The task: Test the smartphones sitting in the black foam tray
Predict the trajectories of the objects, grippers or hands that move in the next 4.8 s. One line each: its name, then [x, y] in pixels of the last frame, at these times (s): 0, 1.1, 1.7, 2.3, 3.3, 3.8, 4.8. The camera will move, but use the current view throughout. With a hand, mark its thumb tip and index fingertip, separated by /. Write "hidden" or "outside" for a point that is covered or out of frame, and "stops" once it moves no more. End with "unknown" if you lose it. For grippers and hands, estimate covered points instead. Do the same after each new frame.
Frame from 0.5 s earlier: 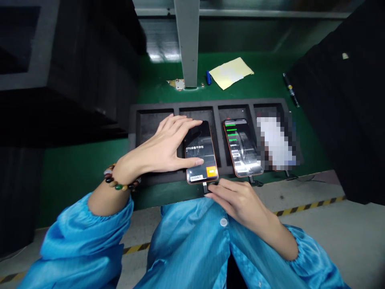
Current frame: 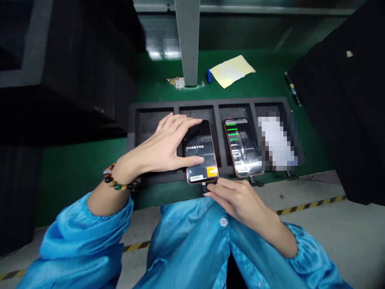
blue pen: hidden [296, 126] [296, 126] [296, 126] [296, 126] [296, 126] [315, 125]
short black USB cable: [205, 189] [217, 184] stops
left hand: [202, 162]/[201, 122] [189, 133]/[194, 114] [190, 133]/[195, 115] [189, 131]/[193, 116] [186, 110]/[192, 108] [187, 108]/[193, 103] [200, 169]/[217, 154]
right hand: [208, 195]/[206, 191] [256, 149]/[246, 136] [268, 167]/[251, 156] [248, 187]/[254, 181] [299, 146]/[302, 128] [293, 153]/[299, 129] [307, 136]/[310, 129]

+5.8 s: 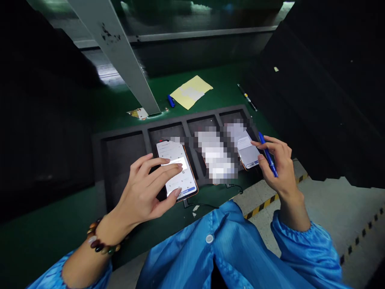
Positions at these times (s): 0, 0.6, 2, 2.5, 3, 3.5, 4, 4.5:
blue pen: [268, 155] [278, 155] [282, 177] [282, 179] [283, 178] [284, 176] [290, 188] [305, 208]
short black USB cable: [237, 186] [237, 186] [237, 186] [237, 186] [237, 184] [236, 184] [244, 187] [262, 186]
short black USB cable: hidden hidden [262, 174] [263, 175] [263, 176] [261, 175] [261, 180] [268, 190]
left hand: [175, 186]/[184, 169] [178, 190]/[186, 171] [177, 190]/[185, 186] [217, 249]/[219, 241] [231, 186]/[235, 184] [231, 177]/[237, 182] [260, 187]/[258, 194] [277, 186]/[278, 200]
right hand: [258, 157]/[256, 146] [263, 158]/[268, 146] [255, 173]/[265, 179] [254, 173]/[264, 178] [256, 173]/[263, 177] [255, 171]/[267, 180] [257, 183]/[272, 193] [270, 197]/[282, 212]

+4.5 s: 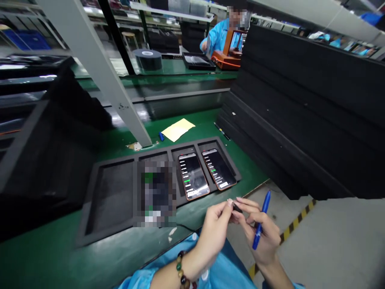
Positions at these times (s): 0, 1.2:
left hand: [234, 198]/[245, 216] [152, 239]/[160, 232]

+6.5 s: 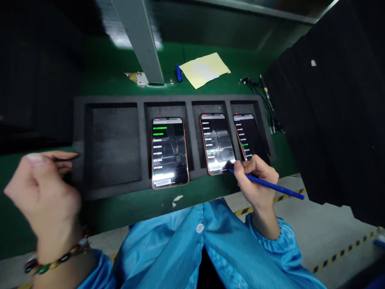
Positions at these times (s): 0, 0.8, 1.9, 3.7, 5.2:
blue pen: [268, 185] [223, 200] [310, 140] [176, 93] [176, 93]
right hand: [236, 162]/[248, 180] [198, 180]/[215, 196] [284, 132]/[287, 131] [284, 128]/[273, 122] [239, 149]/[249, 132]

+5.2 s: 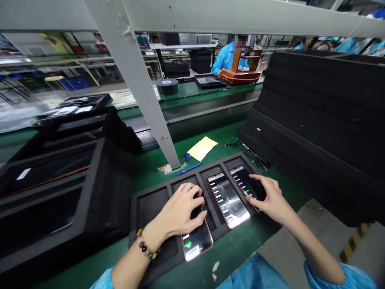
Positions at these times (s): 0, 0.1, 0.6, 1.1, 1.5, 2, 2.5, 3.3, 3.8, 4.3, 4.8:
left hand: [205, 212]/[202, 210] [205, 213]/[201, 211] [184, 197]/[190, 192] [174, 219]/[181, 209] [185, 221]/[191, 212] [206, 210]/[202, 209] [197, 205]/[202, 199] [177, 218]/[183, 200] [181, 226]/[190, 212] [173, 230]/[182, 215] [183, 219]/[189, 202]
right hand: [248, 194]/[249, 177] [248, 194]/[250, 178] [223, 212]/[228, 186] [240, 198]/[246, 179] [243, 194]/[246, 177] [250, 187]/[253, 173] [260, 183]/[257, 174] [261, 178]/[250, 169] [276, 193]/[263, 191] [266, 176]/[253, 168] [259, 183]/[247, 173]

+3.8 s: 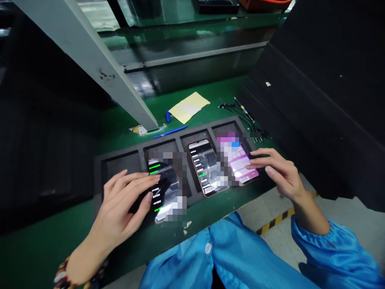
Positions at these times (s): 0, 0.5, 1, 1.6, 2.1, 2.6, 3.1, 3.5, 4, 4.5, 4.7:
left hand: [147, 196]/[157, 184] [137, 200]/[147, 187] [150, 190]/[159, 173] [146, 193]/[153, 175] [154, 189]/[162, 174] [192, 180]/[195, 162] [147, 247]/[168, 227] [150, 218]/[158, 205] [142, 229]/[158, 210] [145, 232]/[159, 208] [95, 221]/[95, 208]
right hand: [263, 169]/[248, 165] [257, 149]/[244, 138] [246, 156]/[235, 143] [251, 151]/[239, 139] [244, 160]/[232, 146] [211, 172]/[202, 158] [279, 184]/[264, 169] [267, 188]/[254, 177] [244, 199]/[225, 188] [267, 168]/[255, 157] [267, 154]/[262, 150]

